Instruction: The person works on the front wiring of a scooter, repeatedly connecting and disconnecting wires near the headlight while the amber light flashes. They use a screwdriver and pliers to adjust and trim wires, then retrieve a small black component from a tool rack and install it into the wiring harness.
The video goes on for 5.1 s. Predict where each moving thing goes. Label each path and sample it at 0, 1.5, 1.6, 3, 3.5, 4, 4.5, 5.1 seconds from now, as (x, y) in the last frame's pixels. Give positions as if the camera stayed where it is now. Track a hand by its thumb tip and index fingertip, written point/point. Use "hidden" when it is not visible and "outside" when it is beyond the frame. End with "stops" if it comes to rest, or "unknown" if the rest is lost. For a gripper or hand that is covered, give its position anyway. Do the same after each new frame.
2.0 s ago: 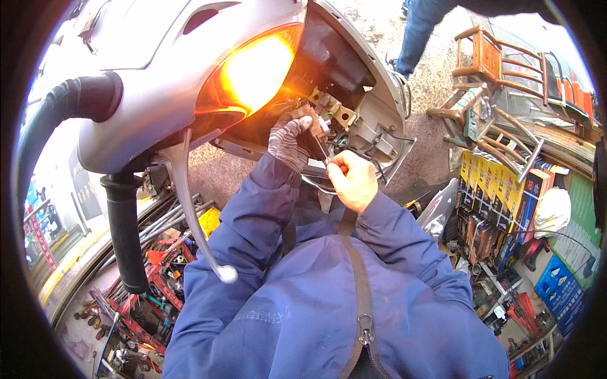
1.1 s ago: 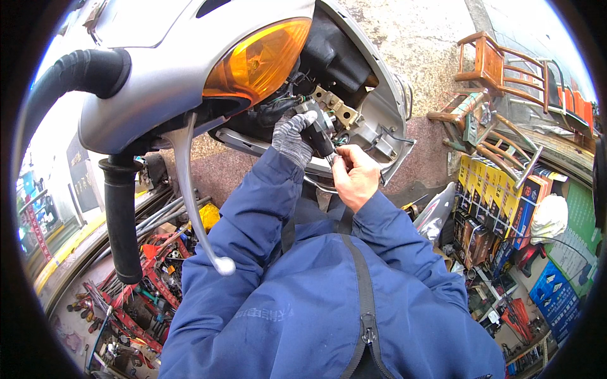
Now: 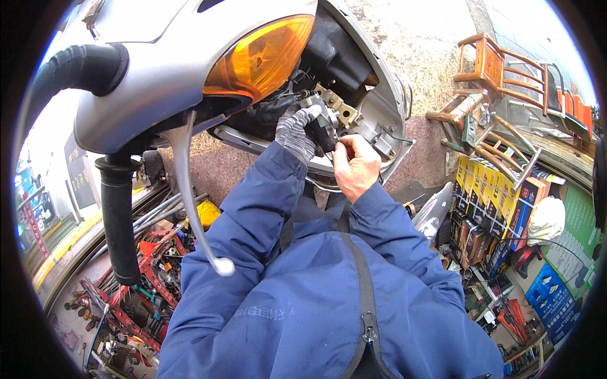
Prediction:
grey and black ignition lock assembly: (322, 124) (323, 123) (323, 123) (319, 144) (319, 156) (312, 167) (309, 166) (306, 163)
left hand: (315, 110)/(318, 104) (310, 102)/(317, 101) (309, 100)/(317, 100) (318, 130)/(318, 125) (316, 139)/(317, 131) (308, 146)/(317, 144) (307, 146)/(316, 144) (302, 139)/(312, 140)
right hand: (341, 147)/(341, 145) (339, 137)/(339, 136) (339, 137)/(339, 136) (331, 157)/(334, 157) (316, 117)/(313, 114) (301, 128)/(292, 127) (301, 129)/(298, 130) (303, 112)/(301, 112)

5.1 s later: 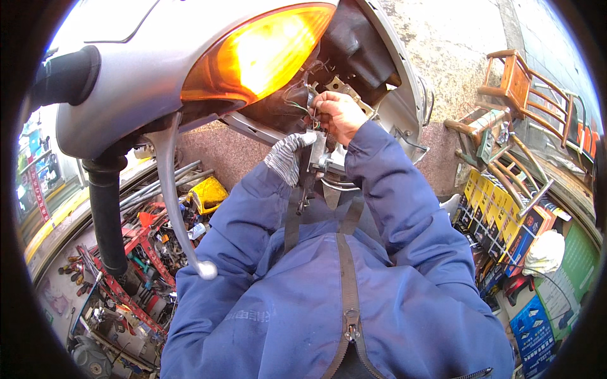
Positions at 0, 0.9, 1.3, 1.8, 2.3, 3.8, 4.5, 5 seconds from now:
thin pale wire: (314, 114) (321, 104) (327, 111) (325, 124) (327, 130) (325, 127) (315, 105) (311, 106)
left hand: (311, 134)/(322, 136) (311, 140)/(321, 138) (316, 147)/(323, 137) (319, 140)/(324, 128) (321, 139)/(330, 131) (320, 136)/(315, 115) (321, 137)/(316, 119) (320, 143)/(318, 125)
right hand: (316, 105)/(314, 105) (322, 91)/(317, 92) (333, 105)/(333, 102) (329, 148)/(327, 142) (331, 137)/(333, 135) (329, 138)/(326, 139) (320, 102)/(317, 111) (312, 111)/(315, 112)

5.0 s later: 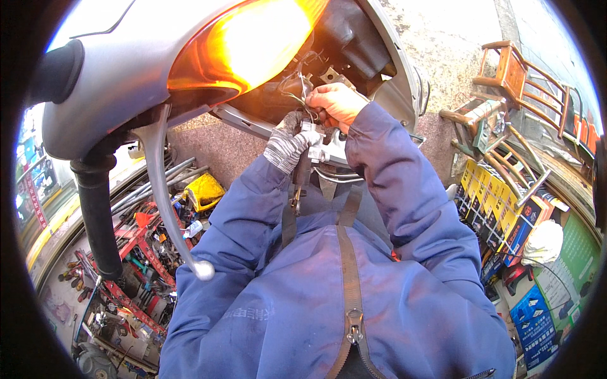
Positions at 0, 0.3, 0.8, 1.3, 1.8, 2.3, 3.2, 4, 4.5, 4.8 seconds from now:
thin pale wire: (305, 98) (318, 104) (330, 115) (330, 123) (328, 120) (323, 116) (322, 117) (323, 119) (321, 122) (321, 116)
right hand: (307, 102)/(309, 104) (322, 100)/(324, 98) (327, 120)/(327, 115) (334, 124)/(328, 118) (334, 113)/(333, 110) (329, 106)/(329, 104) (327, 110)/(327, 106) (326, 135)/(331, 133) (332, 147)/(334, 146) (322, 113)/(322, 109)

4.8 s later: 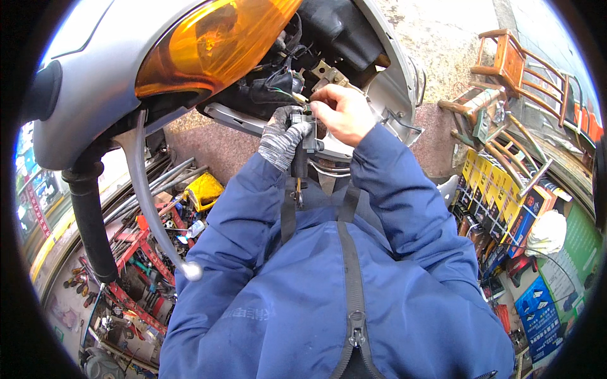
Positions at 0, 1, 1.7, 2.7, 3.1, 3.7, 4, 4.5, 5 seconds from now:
grey and black ignition lock assembly: (303, 144) (299, 146) (300, 146) (300, 142) (303, 140) (306, 136) (309, 126) (305, 129) (304, 131)
thin pale wire: (312, 110) (309, 127) (309, 128) (300, 117) (299, 118) (303, 119) (303, 122) (303, 121) (300, 112)
left hand: (308, 124)/(305, 111) (300, 105)/(306, 110) (303, 102)/(304, 102) (305, 99)/(307, 97) (304, 99)/(308, 98) (307, 100)/(308, 95) (309, 97)/(309, 96) (305, 94)/(309, 96) (301, 96)/(304, 92)
right hand: (313, 107)/(314, 103) (303, 114)/(305, 115) (309, 114)/(309, 110) (307, 111)/(308, 106) (308, 112)/(308, 104) (313, 117)/(320, 112) (302, 132)/(307, 132) (302, 135)/(304, 136) (303, 129)/(308, 133)

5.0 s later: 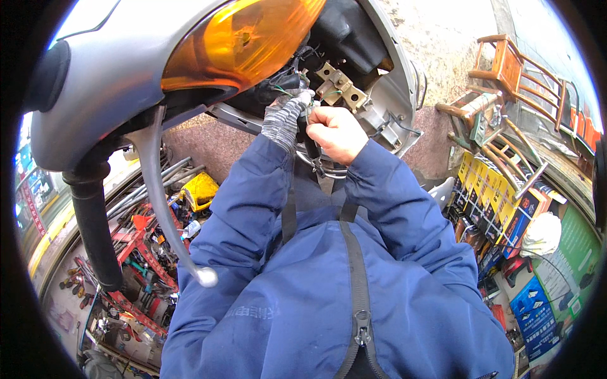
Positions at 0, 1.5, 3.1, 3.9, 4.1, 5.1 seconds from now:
thin pale wire: (307, 114) (303, 109) (307, 103) (305, 104) (308, 102) (324, 83)
right hand: (310, 131)/(315, 135) (314, 115)/(311, 105) (312, 109)/(309, 100) (316, 109)/(311, 102) (317, 107)/(311, 101) (316, 94)/(319, 94)

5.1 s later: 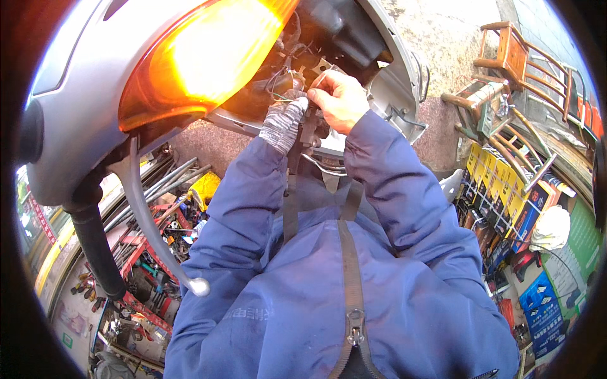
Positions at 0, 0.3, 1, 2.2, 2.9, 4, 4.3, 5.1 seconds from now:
thin pale wire: (319, 81) (322, 75) (323, 75) (325, 81) (318, 87) (308, 86) (308, 88) (302, 76)
left hand: (301, 99)/(307, 103) (302, 101)/(305, 101) (308, 96)/(312, 94) (306, 99)/(316, 108) (318, 110)/(318, 108) (313, 113)/(315, 114) (316, 113)/(315, 120) (304, 112)/(308, 102)
right hand: (310, 93)/(314, 92) (310, 90)/(316, 92) (308, 92)/(314, 93) (310, 92)/(314, 96) (309, 96)/(314, 100) (309, 99)/(314, 103) (305, 99)/(313, 102) (313, 139)/(324, 113)

